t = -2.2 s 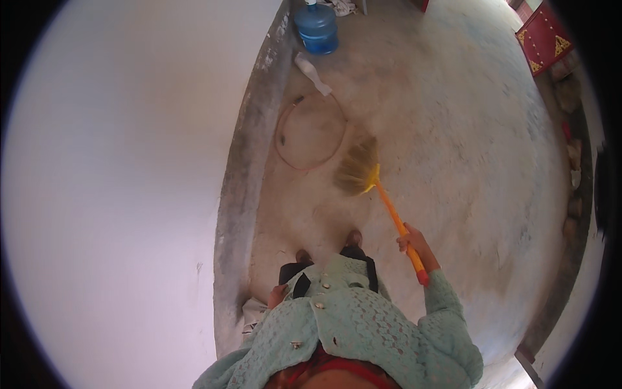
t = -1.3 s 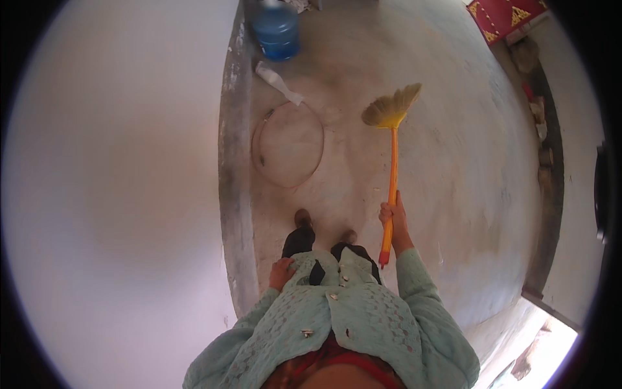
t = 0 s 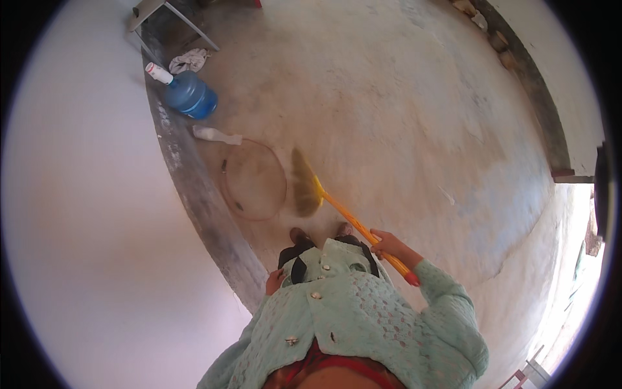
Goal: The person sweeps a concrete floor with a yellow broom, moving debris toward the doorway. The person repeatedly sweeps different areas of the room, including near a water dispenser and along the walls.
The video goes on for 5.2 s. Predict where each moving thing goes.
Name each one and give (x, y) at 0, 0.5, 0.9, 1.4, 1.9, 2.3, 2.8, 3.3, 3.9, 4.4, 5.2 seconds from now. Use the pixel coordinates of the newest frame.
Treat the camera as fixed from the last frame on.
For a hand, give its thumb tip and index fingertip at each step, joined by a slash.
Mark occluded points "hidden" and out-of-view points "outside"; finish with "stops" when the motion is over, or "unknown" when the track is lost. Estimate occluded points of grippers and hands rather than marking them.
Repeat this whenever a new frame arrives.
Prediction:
yellow broom with orange handle: (340, 210) (362, 147) (404, 163) (370, 215) (389, 156) (407, 157) (459, 194) (412, 223) (405, 149) (462, 233) (418, 158)
left hand: (285, 276)/(282, 269) (286, 289)/(283, 282) (289, 275)/(286, 268) (285, 273)/(284, 268) (286, 273)/(285, 268) (281, 261)/(277, 255) (282, 238)/(279, 234) (277, 222)/(276, 220) (280, 225)/(278, 223) (288, 216)/(286, 213) (281, 222)/(280, 218)
right hand: (376, 248)/(372, 229) (375, 179)/(377, 161) (413, 224)/(414, 207) (400, 256)/(397, 241) (401, 203)/(404, 183) (415, 218)/(420, 196) (441, 238)/(444, 232) (402, 230)/(402, 231) (401, 166)/(401, 162) (439, 256)/(443, 252) (411, 184)/(412, 179)

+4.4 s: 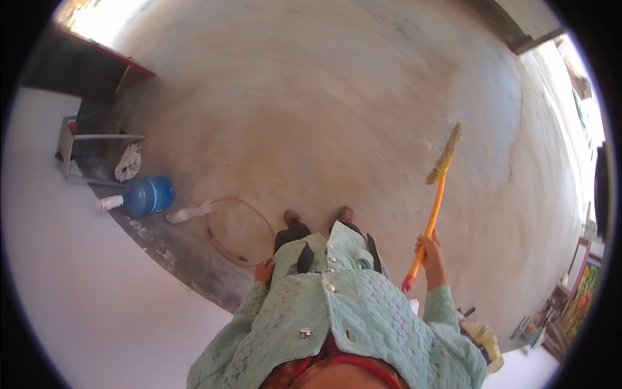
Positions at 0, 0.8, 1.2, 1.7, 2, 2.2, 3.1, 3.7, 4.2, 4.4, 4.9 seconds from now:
yellow broom with orange handle: (438, 199) (354, 151) (424, 191) (387, 171) (367, 144) (389, 134) (366, 105) (435, 125) (388, 105) (399, 97) (467, 145)
left hand: (272, 263)/(271, 259) (270, 270)/(269, 266) (276, 258)/(273, 254) (272, 257)/(270, 254) (272, 256)/(270, 251) (277, 241)/(277, 236) (296, 237)/(294, 236) (306, 218)/(304, 219) (310, 225)/(309, 226) (311, 217)/(311, 219) (315, 210)/(313, 213)
right hand: (423, 235)/(426, 227) (359, 182)/(359, 174) (416, 229)/(418, 218) (385, 201)/(386, 196) (373, 183)/(373, 168) (398, 179)/(403, 160) (365, 128)/(367, 124) (441, 165)/(439, 153) (395, 128)/(395, 123) (418, 132)/(413, 119) (458, 170)/(461, 162)

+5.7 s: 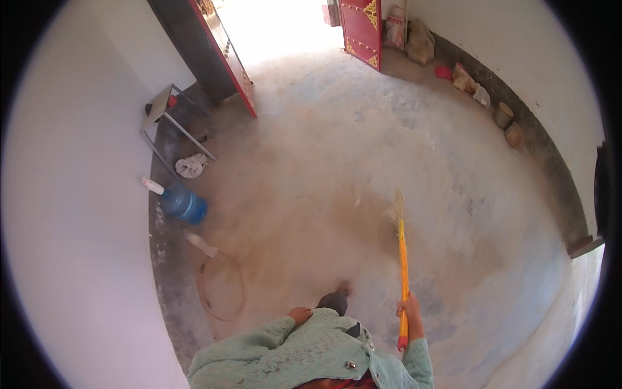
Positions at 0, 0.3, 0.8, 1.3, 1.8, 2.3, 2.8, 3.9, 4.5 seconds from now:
yellow broom with orange handle: (404, 267) (448, 278) (458, 340) (425, 262) (440, 257) (421, 257) (478, 290) (435, 236) (481, 322)
left hand: (310, 314)/(310, 313) (323, 306)/(322, 306) (328, 308)/(325, 308) (326, 316)/(324, 317) (324, 319)/(321, 319) (321, 323)/(317, 322) (326, 315)/(323, 316) (321, 318)/(317, 319) (320, 311)/(317, 311)
right hand: (400, 304)/(405, 293) (426, 336)/(439, 324) (442, 345)/(447, 338) (420, 287)/(421, 284) (431, 308)/(434, 293) (420, 294)/(422, 281) (449, 340)/(461, 327) (431, 279)/(434, 265) (462, 343)/(467, 336)

